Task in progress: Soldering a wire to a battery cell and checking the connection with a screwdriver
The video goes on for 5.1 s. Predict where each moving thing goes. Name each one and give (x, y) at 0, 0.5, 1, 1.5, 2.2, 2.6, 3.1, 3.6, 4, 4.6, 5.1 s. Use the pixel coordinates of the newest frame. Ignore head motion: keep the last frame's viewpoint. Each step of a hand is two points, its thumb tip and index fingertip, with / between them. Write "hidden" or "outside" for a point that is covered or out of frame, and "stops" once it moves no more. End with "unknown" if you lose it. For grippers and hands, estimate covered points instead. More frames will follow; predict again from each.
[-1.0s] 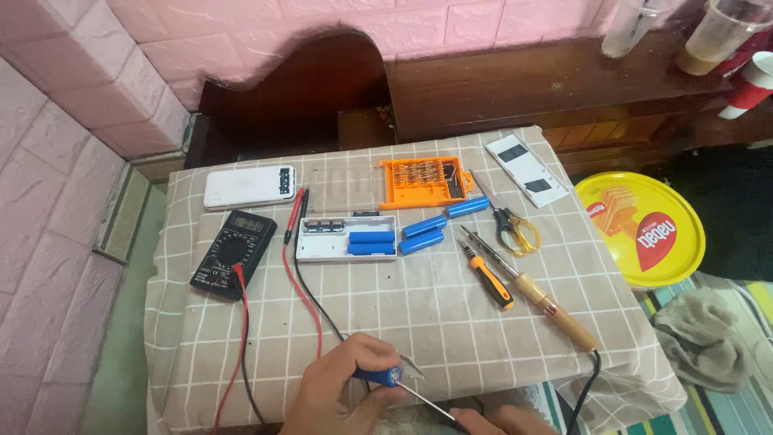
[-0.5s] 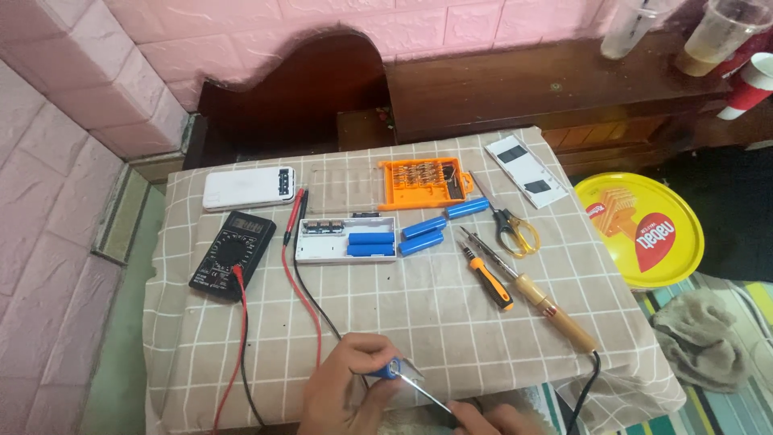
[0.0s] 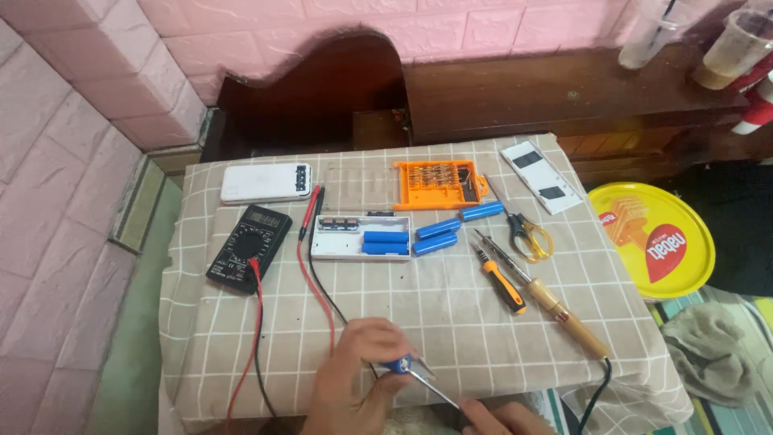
blue battery cell with metal tab: (397, 364) (390, 351) (397, 358) (396, 348) (397, 340) (406, 351) (413, 357) (408, 353) (407, 351) (408, 355) (412, 343)
long-shaft screwdriver with dark handle: (458, 397) (470, 381) (465, 381) (467, 380) (463, 383) (465, 391) (473, 395) (461, 389) (460, 384) (465, 383) (474, 372)
left hand: (409, 373)/(405, 355) (398, 360)/(387, 345) (413, 376)/(394, 361) (415, 370)/(392, 359) (414, 355)/(398, 340) (432, 362)/(415, 340) (441, 366)/(416, 351) (443, 360)/(407, 354) (432, 357)/(406, 351) (422, 365)/(425, 346) (424, 360)/(422, 316)

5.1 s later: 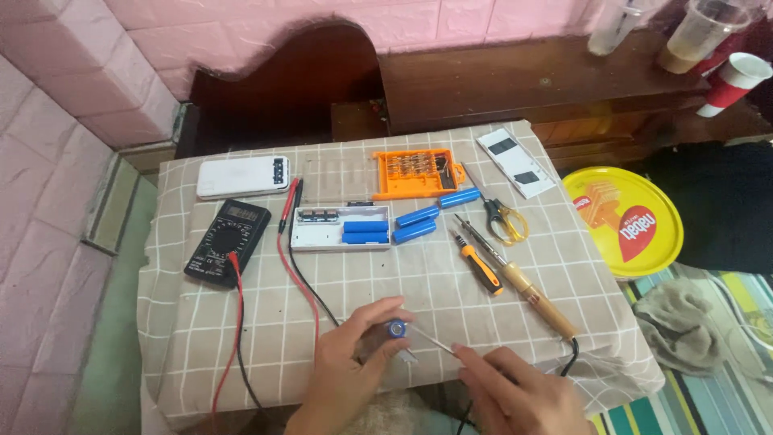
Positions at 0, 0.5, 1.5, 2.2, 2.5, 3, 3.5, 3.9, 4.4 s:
long-shaft screwdriver with dark handle: (455, 353) (457, 364) (451, 372) (440, 368) (448, 365) (441, 374) (434, 369) (435, 369) (441, 363)
left hand: (407, 344)/(403, 301) (420, 343)/(401, 324) (412, 336)/(398, 337) (411, 338)/(387, 337) (405, 331)/(385, 333) (404, 331)/(387, 347) (408, 336)/(388, 350) (404, 337)/(381, 347) (408, 347)/(378, 339)
right hand: (467, 377)/(454, 345) (470, 386)/(462, 357) (458, 389)/(449, 363) (447, 385)/(436, 360) (456, 384)/(446, 360) (448, 391)/(437, 369) (442, 383)/(433, 360) (441, 383)/(436, 357) (448, 380)/(436, 350)

